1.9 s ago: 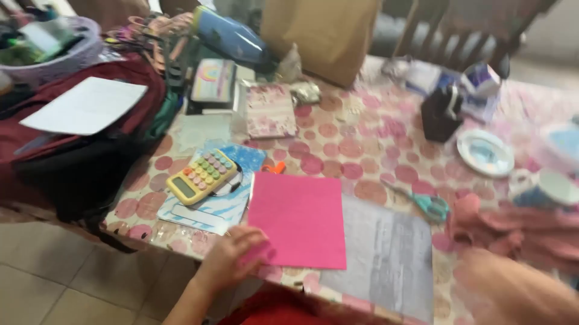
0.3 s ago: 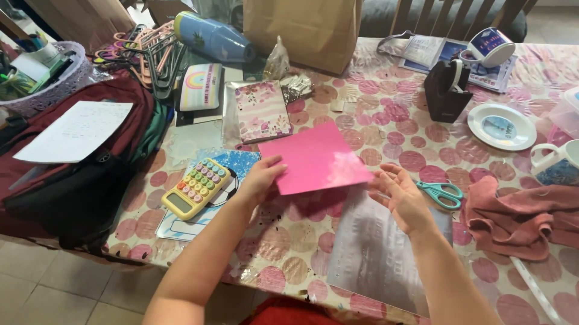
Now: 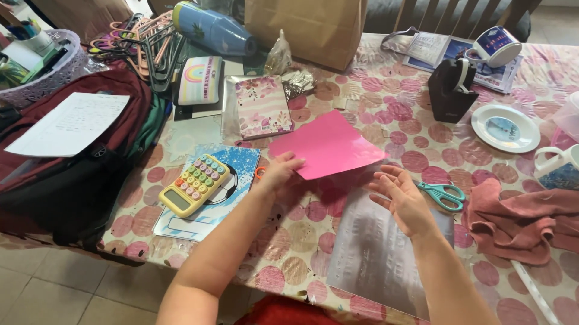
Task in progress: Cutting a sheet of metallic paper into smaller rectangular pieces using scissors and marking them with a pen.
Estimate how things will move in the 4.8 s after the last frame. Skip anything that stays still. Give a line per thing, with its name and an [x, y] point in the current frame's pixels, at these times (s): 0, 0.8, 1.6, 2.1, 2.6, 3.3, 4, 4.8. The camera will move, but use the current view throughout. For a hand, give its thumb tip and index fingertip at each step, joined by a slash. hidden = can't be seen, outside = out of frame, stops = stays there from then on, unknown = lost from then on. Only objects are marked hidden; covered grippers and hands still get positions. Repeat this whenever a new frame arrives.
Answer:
pink paper sheet: [327, 147] [317, 144] stops
silver metallic paper sheet: [385, 253] [385, 253] [380, 245] [377, 242] [377, 243] [352, 197] [291, 141] [249, 113]
teal-handled scissors: [434, 192] [434, 192] [434, 192] [434, 192] [434, 192] [431, 196] [433, 192] [363, 202]
left hand: [308, 160]/[295, 154] [315, 168]/[293, 137] [342, 207]/[345, 179] [341, 213]/[350, 179] [344, 215]/[349, 181] [317, 198]/[337, 183] [276, 166]/[276, 138] [240, 143]/[233, 119]
right hand: [384, 177]/[383, 167] [382, 202]/[389, 181] [388, 208]/[388, 196] [388, 202]/[386, 196] [389, 203]/[386, 195] [435, 179]/[436, 169] [446, 199]/[445, 191] [360, 219]/[349, 218]

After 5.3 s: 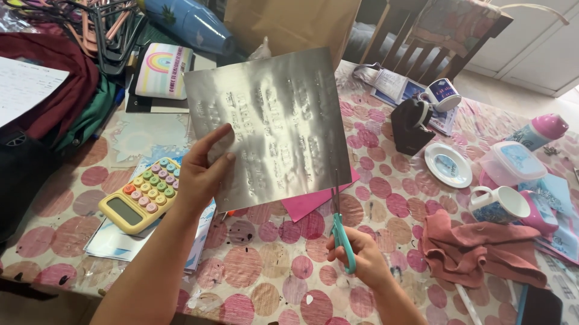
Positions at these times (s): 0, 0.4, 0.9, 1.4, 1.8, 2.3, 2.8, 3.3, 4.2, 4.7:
silver metallic paper sheet: [271, 129] [274, 131] [292, 154] [313, 185] [315, 183] [316, 185] [313, 179] [270, 125] [281, 136] [276, 130]
teal-handled scissors: [339, 227] [340, 229] [401, 215] [403, 215] [409, 216] [412, 220] [417, 217] [336, 230] [339, 227] [341, 229]
left hand: [230, 155]/[226, 128] [232, 158]/[229, 129] [251, 170]/[253, 143] [275, 195]/[285, 168] [278, 194]/[288, 167] [278, 193]/[288, 168] [273, 197]/[274, 163] [240, 160]/[229, 128] [248, 169]/[241, 136] [246, 170]/[236, 135]
right hand: [334, 248]/[328, 247] [330, 249]/[330, 248] [382, 233]/[365, 209] [358, 225]/[382, 205] [365, 224]/[388, 204] [369, 229]/[390, 206] [372, 224]/[391, 205] [332, 245]/[322, 242] [333, 245]/[330, 248] [336, 245]/[329, 244]

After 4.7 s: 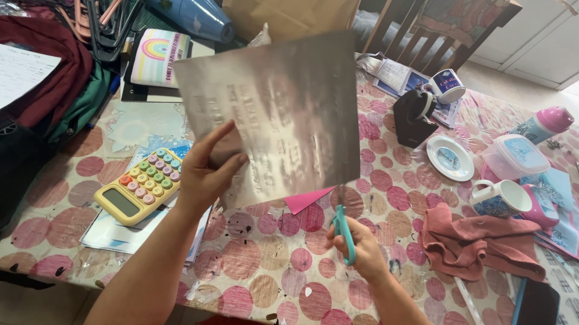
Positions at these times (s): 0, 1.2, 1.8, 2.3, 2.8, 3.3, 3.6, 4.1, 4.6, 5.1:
silver metallic paper sheet: [276, 119] [316, 166] [314, 165] [315, 168] [291, 132] [315, 163] [313, 160] [256, 101] [278, 121] [283, 124]
teal-handled scissors: [341, 221] [403, 213] [403, 213] [400, 212] [407, 203] [405, 203] [406, 207] [339, 219] stops
left hand: [244, 160]/[234, 124] [294, 211]/[286, 183] [291, 202]/[281, 171] [294, 209]/[286, 181] [272, 178]/[263, 153] [278, 185]/[279, 168] [282, 191]/[289, 175] [223, 141]/[215, 115] [241, 154]/[240, 128] [251, 168]/[246, 133]
right hand: [335, 238]/[329, 236] [357, 215]/[378, 226] [359, 218]/[383, 232] [355, 216]/[369, 211] [375, 206]/[380, 188] [363, 208]/[387, 190] [359, 207]/[394, 192] [336, 234]/[322, 236] [328, 241]/[319, 241] [328, 237]/[322, 241]

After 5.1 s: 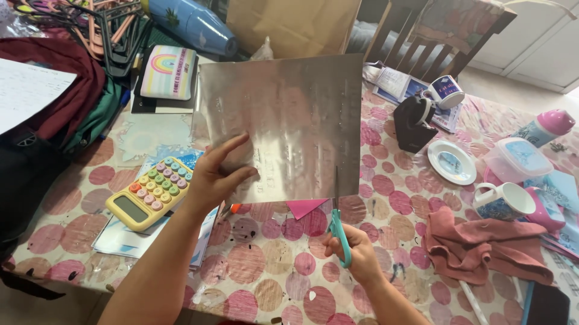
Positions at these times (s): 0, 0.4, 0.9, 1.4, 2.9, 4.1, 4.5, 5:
silver metallic paper sheet: [283, 129] [288, 136] [297, 141] [305, 154] [324, 172] [331, 194] [317, 186] [300, 170]
teal-handled scissors: [337, 222] [340, 221] [342, 221] [347, 217] [363, 215] [375, 200] [370, 193] [439, 183]
narrow silver paper strip: hidden hidden hidden hidden hidden [391, 181] [364, 188] [397, 174]
left hand: [253, 171]/[248, 138] [257, 176]/[252, 141] [263, 180]/[259, 144] [271, 187]/[270, 151] [287, 205]/[291, 166] [300, 218]/[308, 182] [296, 207]/[295, 173] [281, 190]/[277, 158]
right hand: [329, 238]/[324, 242] [330, 237]/[333, 248] [331, 237]/[333, 248] [334, 232]/[333, 240] [346, 228]/[352, 232] [357, 216]/[359, 225] [359, 200]/[359, 212] [417, 188]/[419, 198]

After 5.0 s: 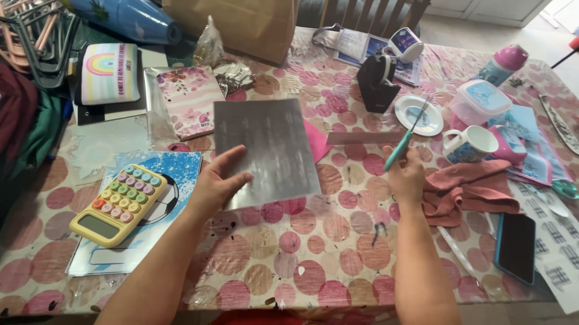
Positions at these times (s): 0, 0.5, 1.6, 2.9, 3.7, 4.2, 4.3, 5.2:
silver metallic paper sheet: [265, 153] [288, 190] [310, 152] [234, 121] [238, 128] [239, 127] [239, 127] [257, 134]
teal-handled scissors: [404, 140] [368, 159] [378, 159] [309, 197] [314, 195] [315, 196] [315, 196] [324, 191]
left hand: [249, 177]/[239, 145] [266, 206]/[274, 176] [272, 208]/[287, 188] [215, 166]/[207, 133] [219, 172]/[211, 138] [219, 172]/[211, 136] [220, 173]/[212, 137] [227, 175]/[221, 142]
right hand: [384, 149]/[388, 158] [341, 170]/[352, 156] [355, 168]/[368, 154] [302, 216]/[299, 218] [304, 213]/[311, 222] [304, 214]/[312, 224] [305, 214]/[312, 223] [313, 204]/[318, 216]

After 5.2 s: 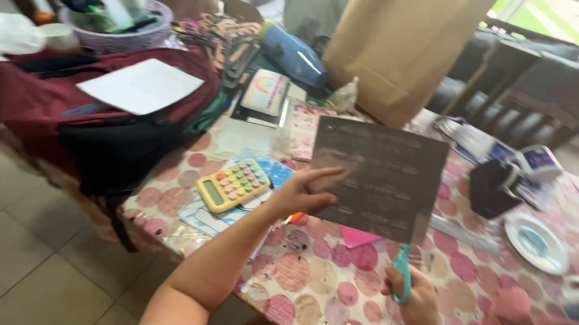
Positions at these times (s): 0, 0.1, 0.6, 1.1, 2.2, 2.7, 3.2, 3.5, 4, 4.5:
silver metallic paper sheet: [375, 179] [378, 179] [381, 179] [385, 185] [378, 194] [380, 195] [378, 199] [374, 196] [379, 214] [383, 222]
teal-handled scissors: [404, 260] [404, 259] [408, 256] [411, 255] [412, 264] [415, 268] [417, 267] [416, 260] [432, 257] [436, 261]
left hand: [334, 200]/[341, 172] [334, 200]/[341, 171] [336, 200]/[345, 174] [338, 206]/[348, 179] [340, 216]/[349, 184] [346, 223]/[357, 190] [343, 228]/[356, 198] [340, 226]/[353, 198] [343, 233]/[358, 202] [348, 243]/[364, 215]
right hand: [387, 267]/[387, 281] [388, 266]/[388, 278] [390, 263]/[389, 279] [395, 264]/[392, 278] [392, 272]/[391, 281] [393, 266]/[393, 278] [394, 267]/[394, 279] [400, 269]/[395, 282] [408, 266]/[410, 274] [409, 263]/[411, 267]

